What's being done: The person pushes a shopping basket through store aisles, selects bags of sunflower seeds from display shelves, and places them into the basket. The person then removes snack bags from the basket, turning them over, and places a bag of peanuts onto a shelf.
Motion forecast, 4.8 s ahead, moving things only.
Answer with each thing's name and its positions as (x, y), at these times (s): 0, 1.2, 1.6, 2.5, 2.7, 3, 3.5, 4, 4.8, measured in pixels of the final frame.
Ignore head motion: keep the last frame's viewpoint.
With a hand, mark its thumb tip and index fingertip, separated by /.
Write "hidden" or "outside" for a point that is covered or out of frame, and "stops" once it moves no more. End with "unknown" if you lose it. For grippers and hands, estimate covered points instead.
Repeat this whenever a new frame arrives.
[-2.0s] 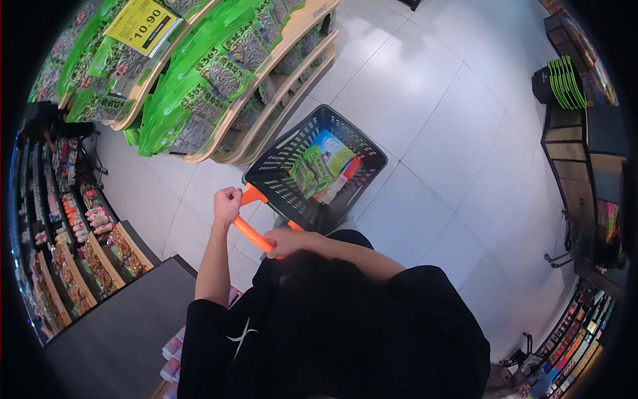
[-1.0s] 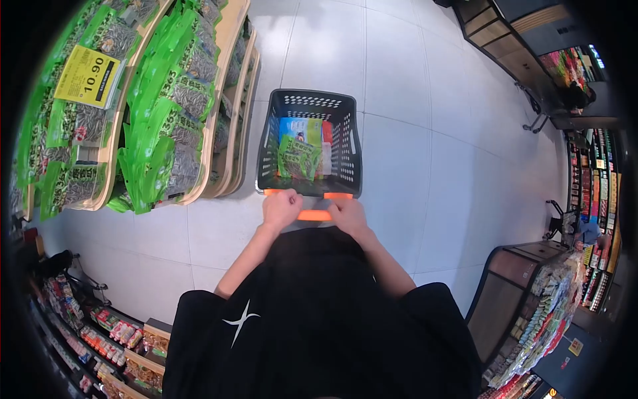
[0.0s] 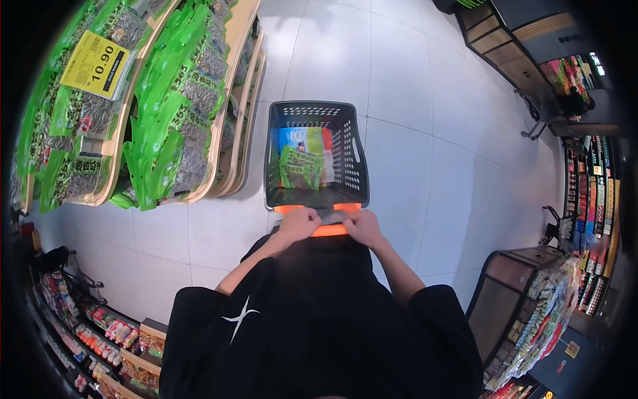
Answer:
black shopping basket with orange handle: (317, 158) (315, 149) (316, 143) (317, 115) (324, 103) (331, 93) (331, 88) (318, 103) (315, 94)
left hand: (317, 219)/(315, 221) (321, 203)/(319, 205) (316, 193)/(315, 195) (303, 144)/(303, 149) (304, 137)/(304, 145) (307, 142)/(306, 146) (307, 140)/(306, 143) (279, 100)/(269, 94) (275, 86)/(269, 80)
right hand: (348, 219)/(352, 224) (354, 198)/(359, 202) (349, 191)/(352, 196) (341, 157)/(343, 162) (341, 149)/(342, 155) (342, 146)/(342, 152) (341, 139)/(340, 146) (359, 110)/(367, 104) (358, 94)/(362, 92)

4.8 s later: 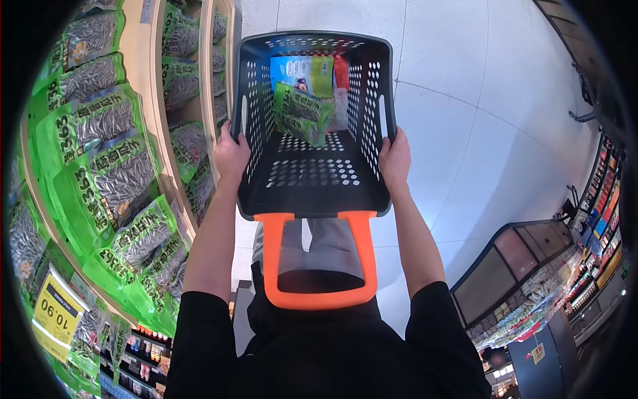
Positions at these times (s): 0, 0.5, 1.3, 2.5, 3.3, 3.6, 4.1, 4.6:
black shopping basket with orange handle: (313, 130) (313, 122) (304, 108) (423, 396) stops
green bag of sunflower seeds: (303, 116) (303, 116) (305, 110) (262, 182) (271, 175) (271, 176) (293, 174) (306, 183)
left hand: (241, 134)/(228, 121) (239, 133)/(227, 116) (239, 128)/(230, 116) outside/(263, 375) outside/(269, 375) outside/(277, 377) outside/(293, 395) outside
right hand: (389, 139)/(397, 129) (388, 131)/(402, 118) (299, 128)/(311, 112) outside/(328, 387) outside outside outside/(361, 388) outside/(361, 395)

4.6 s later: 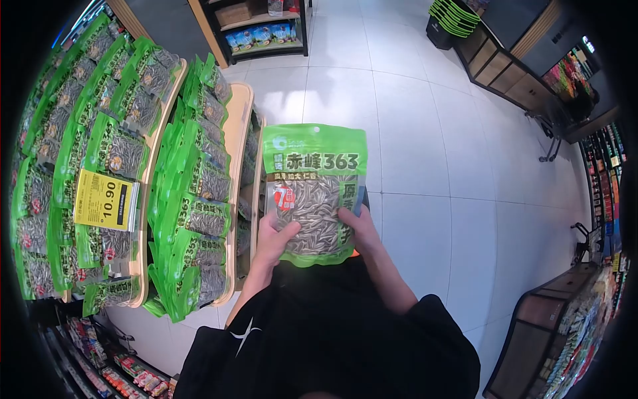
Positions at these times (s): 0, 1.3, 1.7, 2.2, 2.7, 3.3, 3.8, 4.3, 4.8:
black shopping basket with orange handle: (365, 201) (365, 201) (365, 201) (365, 201) (365, 201) (365, 201) (365, 201) (293, 117) (297, 109)
green bag of sunflower seeds: (314, 195) (345, 185) (338, 190) (328, 193) (296, 173) (306, 146) (243, 112) (214, 88) (228, 105)
left hand: (298, 223)/(297, 206) (283, 227)/(271, 191) (340, 231)/(335, 194) (310, 219)/(307, 204) (303, 195)/(290, 181) (282, 172)/(259, 154) (248, 127)/(247, 121) (224, 103)/(216, 105) (226, 123)/(217, 120)
right hand: (339, 210)/(331, 197) (376, 187)/(351, 175) (368, 191)/(341, 182) (364, 192)/(338, 186) (339, 189)/(334, 177) (326, 161)/(320, 157) (307, 150)/(310, 155) (312, 160)/(320, 172) (322, 143)/(326, 150)

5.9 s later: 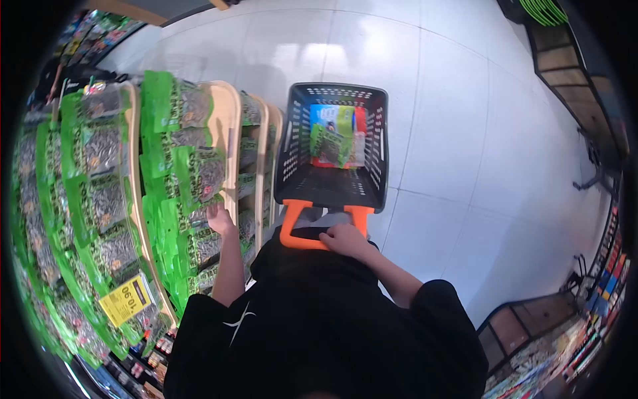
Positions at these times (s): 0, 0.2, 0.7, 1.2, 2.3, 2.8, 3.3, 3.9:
black shopping basket with orange handle: (333, 150) (335, 147) (338, 150) (336, 145) (368, 131) stops
green bag of sunflower seeds: (331, 146) (331, 146) (332, 148) (331, 157) (329, 137) (309, 123) (335, 122) (341, 128)
left hand: (221, 202)/(214, 201) (261, 192)/(249, 183) (282, 143)/(283, 125) (283, 142)/(284, 126) (284, 126)/(300, 126) (291, 181)/(289, 159) (306, 200)/(306, 169) (300, 193)/(305, 172)
right hand: (323, 235)/(331, 241) (323, 233)/(330, 238) (338, 156)/(348, 152) (335, 148)/(348, 136) (333, 159)/(336, 150) (337, 194)/(338, 160) (353, 202)/(355, 171) (360, 192)/(355, 170)

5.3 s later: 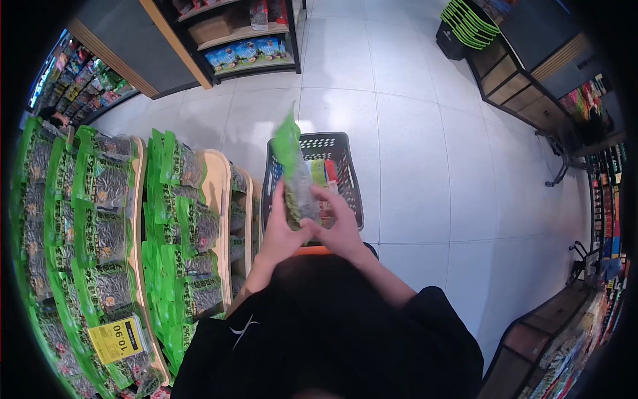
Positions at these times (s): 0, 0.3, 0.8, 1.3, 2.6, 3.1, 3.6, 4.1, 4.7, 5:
black shopping basket with orange handle: (321, 180) (321, 180) (321, 180) (321, 180) (321, 180) (321, 180) (321, 180) (319, 163) (348, 129) (353, 101)
green bag of sunflower seeds: (296, 172) (279, 183) (296, 190) (271, 179) (221, 171) (188, 167) (199, 179) (193, 178) stops
left hand: (316, 222)/(295, 181) (271, 215)/(270, 194) (267, 218)/(279, 201) (280, 204)/(273, 185) (225, 184)/(222, 184) (205, 176)/(198, 180) (217, 191)/(205, 194) (295, 230)/(295, 238) (285, 180)/(284, 189) (289, 146)/(288, 155)
right hand: (305, 219)/(315, 190) (316, 213)/(325, 183) (323, 212)/(314, 201) (302, 220)/(314, 185) (322, 195)/(327, 181) (321, 229)/(323, 219) (322, 228)/(323, 221) (322, 224)/(322, 219) (315, 185)/(317, 188) (318, 155)/(324, 164)

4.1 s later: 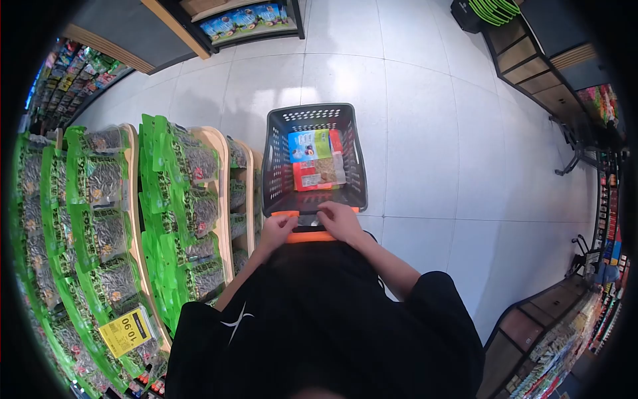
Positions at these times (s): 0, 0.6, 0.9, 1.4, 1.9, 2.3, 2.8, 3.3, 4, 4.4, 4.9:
black shopping basket with orange handle: (315, 162) (326, 129) (334, 106) (340, 63) (344, 33) (349, 16) outside outside outside outside outside
left hand: (294, 217)/(294, 225) (283, 164)/(282, 173) (287, 126)/(286, 135) (307, 70)/(304, 80) (328, 33)/(326, 41) (339, 13)/(339, 20) outside outside outside outside outside
right hand: (322, 213)/(322, 207) (314, 173)/(317, 175) (318, 138)/(324, 148) (333, 75)/(337, 85) (358, 42)/(360, 49) (369, 18)/(370, 23) outside outside outside outside outside

